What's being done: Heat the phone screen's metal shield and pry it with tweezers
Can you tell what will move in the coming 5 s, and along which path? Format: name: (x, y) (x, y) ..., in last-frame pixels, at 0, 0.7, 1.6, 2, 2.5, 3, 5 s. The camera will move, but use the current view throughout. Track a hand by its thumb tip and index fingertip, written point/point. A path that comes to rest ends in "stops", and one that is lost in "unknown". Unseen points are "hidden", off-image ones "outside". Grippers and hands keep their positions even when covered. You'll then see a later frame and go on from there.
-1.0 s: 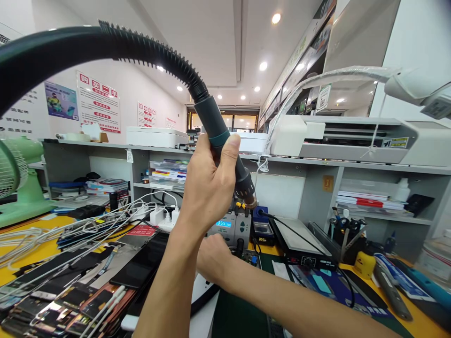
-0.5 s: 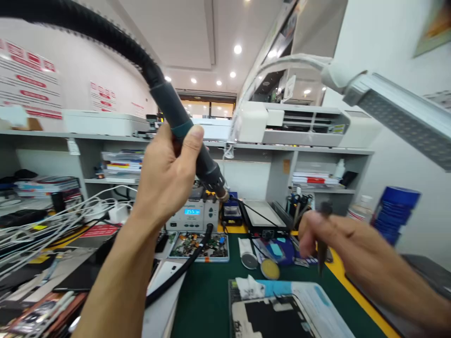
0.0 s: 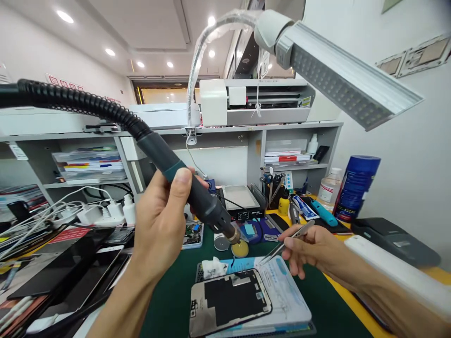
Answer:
dark gray hot air gun with teal band: (182, 182) (211, 198) (223, 200) (220, 200) (220, 203) (221, 205) (188, 249)
metal tweezers: (285, 244) (274, 256) stops
left hand: (187, 167)/(196, 172) (222, 200)/(226, 194) (234, 201)/(235, 205) (232, 200)/(232, 208) (229, 203)/(231, 208) (230, 204)/(232, 208) (193, 255)/(200, 237)
right hand: (282, 237)/(279, 248) (270, 251)/(268, 257) (266, 253)/(267, 261) (266, 256)/(266, 261) (266, 259)/(267, 262) stops

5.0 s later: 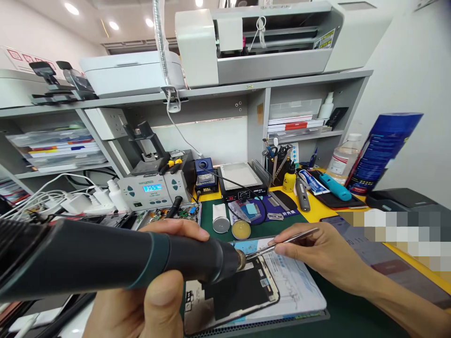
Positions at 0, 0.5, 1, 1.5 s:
left hand: (158, 267)/(176, 234) (159, 259)/(174, 231) (174, 257)/(193, 228) (171, 253)/(186, 230)

